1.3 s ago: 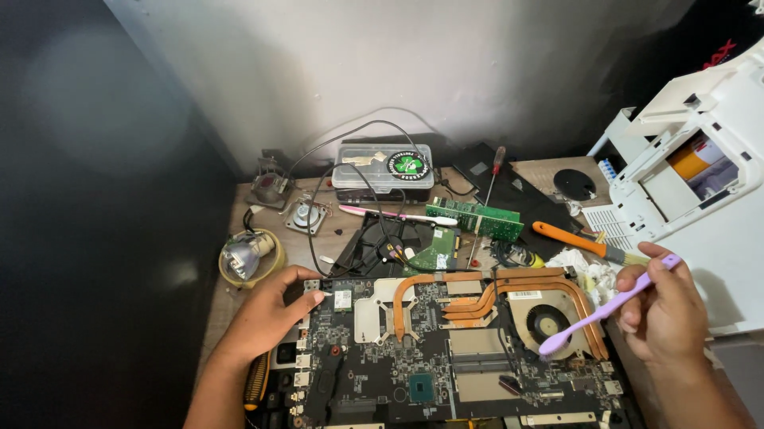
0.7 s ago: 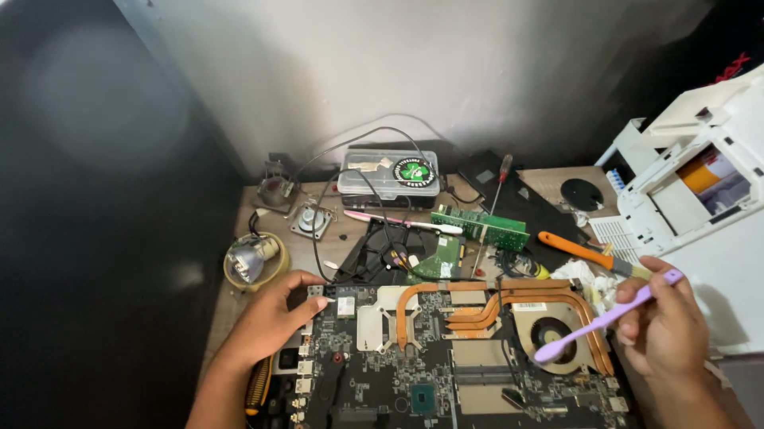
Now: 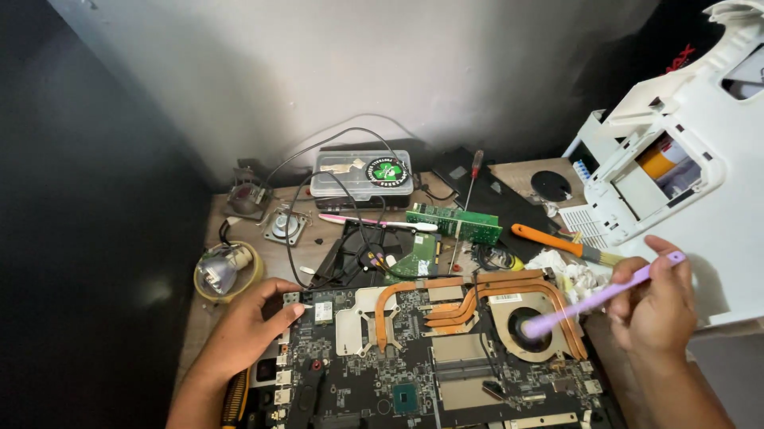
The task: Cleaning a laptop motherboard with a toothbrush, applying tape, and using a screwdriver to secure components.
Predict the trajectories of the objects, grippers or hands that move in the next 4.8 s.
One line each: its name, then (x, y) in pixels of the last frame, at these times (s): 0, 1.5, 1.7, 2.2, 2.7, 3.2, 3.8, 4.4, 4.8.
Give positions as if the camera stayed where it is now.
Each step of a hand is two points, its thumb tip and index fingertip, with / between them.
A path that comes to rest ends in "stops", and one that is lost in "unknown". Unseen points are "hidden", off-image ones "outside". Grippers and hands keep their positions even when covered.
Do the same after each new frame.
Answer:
purple toothbrush: (603, 296) (601, 283) (594, 278) (580, 280) (616, 311) (613, 332) (576, 334) (558, 353) (501, 372)
right hand: (667, 255)/(646, 242) (662, 258)/(651, 260) (651, 259)/(641, 261) (635, 260)/(628, 262) (663, 256)/(647, 254) (620, 261)/(596, 264) (598, 271)/(585, 276) (591, 327)/(603, 323) (538, 374)/(510, 342)

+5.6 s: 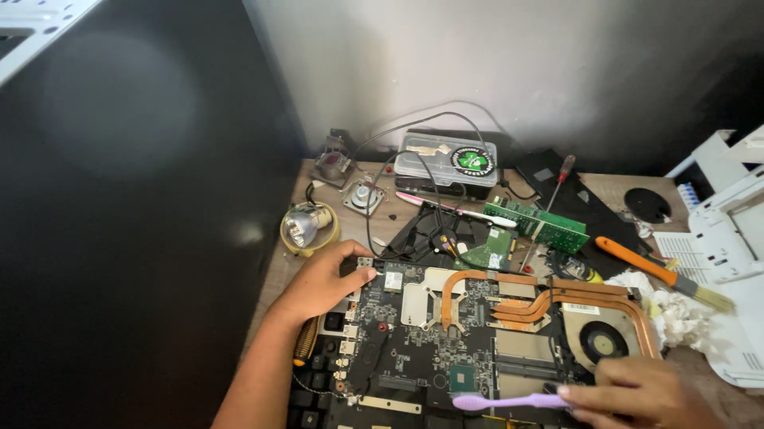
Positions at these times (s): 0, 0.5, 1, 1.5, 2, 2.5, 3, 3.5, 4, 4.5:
purple toothbrush: (543, 400) (540, 362) (558, 345) (551, 351) (494, 315) (485, 360) (486, 356) (484, 377) (489, 353) (480, 378)
right hand: (577, 410)/(557, 388) (579, 385)/(568, 364) (595, 375)/(579, 345) (591, 379)/(577, 357) (538, 345)/(520, 318) (529, 377)/(517, 367) (525, 377)/(512, 364) (524, 393)/(512, 375) (535, 387)/(553, 390) (527, 389)/(506, 369)

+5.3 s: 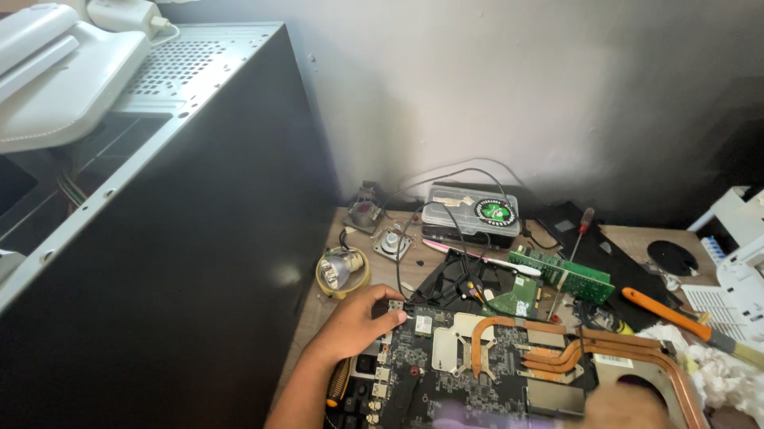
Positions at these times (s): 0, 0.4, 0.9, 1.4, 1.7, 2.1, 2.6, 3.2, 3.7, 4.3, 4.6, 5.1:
purple toothbrush: (501, 423) (527, 389) (522, 388) (531, 361) (486, 348) (472, 344) (521, 383) (540, 374) (532, 355) (529, 382) (544, 427) outside
left hand: (402, 313)/(403, 302) (401, 313)/(402, 302) (402, 313)/(402, 303) (398, 309)/(397, 301) (391, 302)/(397, 306) (386, 293)/(398, 304) (392, 299)/(397, 304) stops
right hand: (588, 418)/outside (560, 411)/(576, 423) (563, 410)/(567, 408) (582, 391)/(567, 371) (529, 381)/(513, 351) (496, 378)/(481, 358) (572, 410)/(547, 375) (590, 405)/(568, 379) (567, 378)/(557, 361) (562, 397)/(552, 377) (596, 399)/(571, 375) (498, 308)/(527, 277)

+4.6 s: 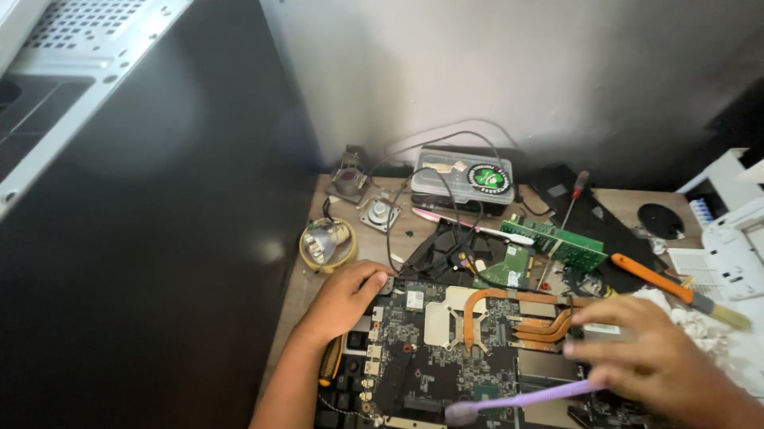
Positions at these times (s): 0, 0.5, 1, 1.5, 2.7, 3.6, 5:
black hard drive with green board: (468, 256) (467, 255) (467, 258) (470, 256) (580, 192) (568, 204) (577, 214)
yellow masking tape roll: (328, 248) (328, 248) (328, 248) (328, 248) (328, 248) (328, 248) (319, 234)
left hand: (383, 275)/(392, 275) (382, 274)/(391, 278) (382, 273)/(391, 277) (382, 274)/(392, 279) (384, 276)/(392, 275) (383, 277)/(392, 273) (308, 242)/(314, 241)
right hand: (587, 371)/(562, 348) (491, 282)/(521, 249) (488, 287)/(523, 247) (492, 284)/(521, 240) (612, 181)/(620, 164) (590, 188)/(597, 152) (681, 223)/(668, 201)

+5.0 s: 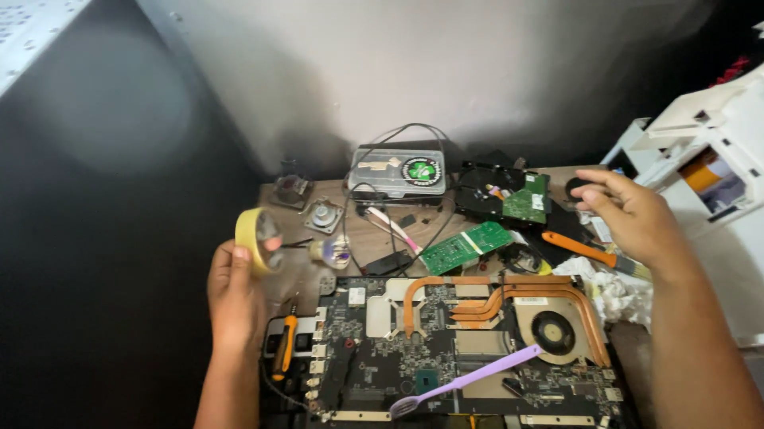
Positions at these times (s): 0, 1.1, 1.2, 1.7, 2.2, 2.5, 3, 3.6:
yellow masking tape roll: (258, 241) (436, 281) (426, 278) (425, 286) (427, 283) (424, 279) (422, 276) (419, 274)
left hand: (241, 250)/(251, 249) (437, 317)/(443, 298) (439, 316)/(441, 292) (450, 323)/(444, 299) (447, 321)/(447, 288) (448, 314)/(451, 297) (441, 312)/(439, 297) (440, 308)/(436, 297)
right hand: (587, 192)/(577, 174) (447, 313)/(439, 284) (448, 308)/(439, 286) (449, 309)/(451, 301) (454, 300)/(454, 286) (462, 302)/(462, 300) (450, 305)/(441, 291) (442, 328)/(454, 301)

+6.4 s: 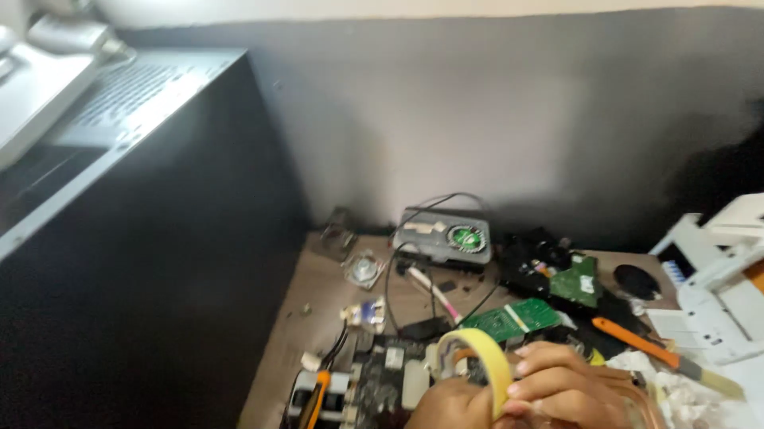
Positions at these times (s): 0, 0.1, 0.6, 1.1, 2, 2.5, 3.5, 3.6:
yellow masking tape roll: (474, 369) (470, 368) (496, 420) (332, 290) stops
strip of masking tape: hidden hidden (590, 325) (521, 331) (486, 382) (499, 382) (488, 396) (487, 401)
left hand: (511, 410)/(491, 409) (509, 414)/(488, 412) outside (365, 318)/(345, 313) (476, 400)/(467, 408) (465, 370)/(471, 359) (459, 394)/(463, 395) (464, 393)/(464, 395)
right hand: (519, 407)/(518, 409) (532, 420)/(530, 417) (606, 309)/(612, 325) (515, 334)/(523, 329) (488, 375)/(484, 358) (496, 352)/(493, 358) (491, 382)/(494, 371) (491, 384)/(493, 373)

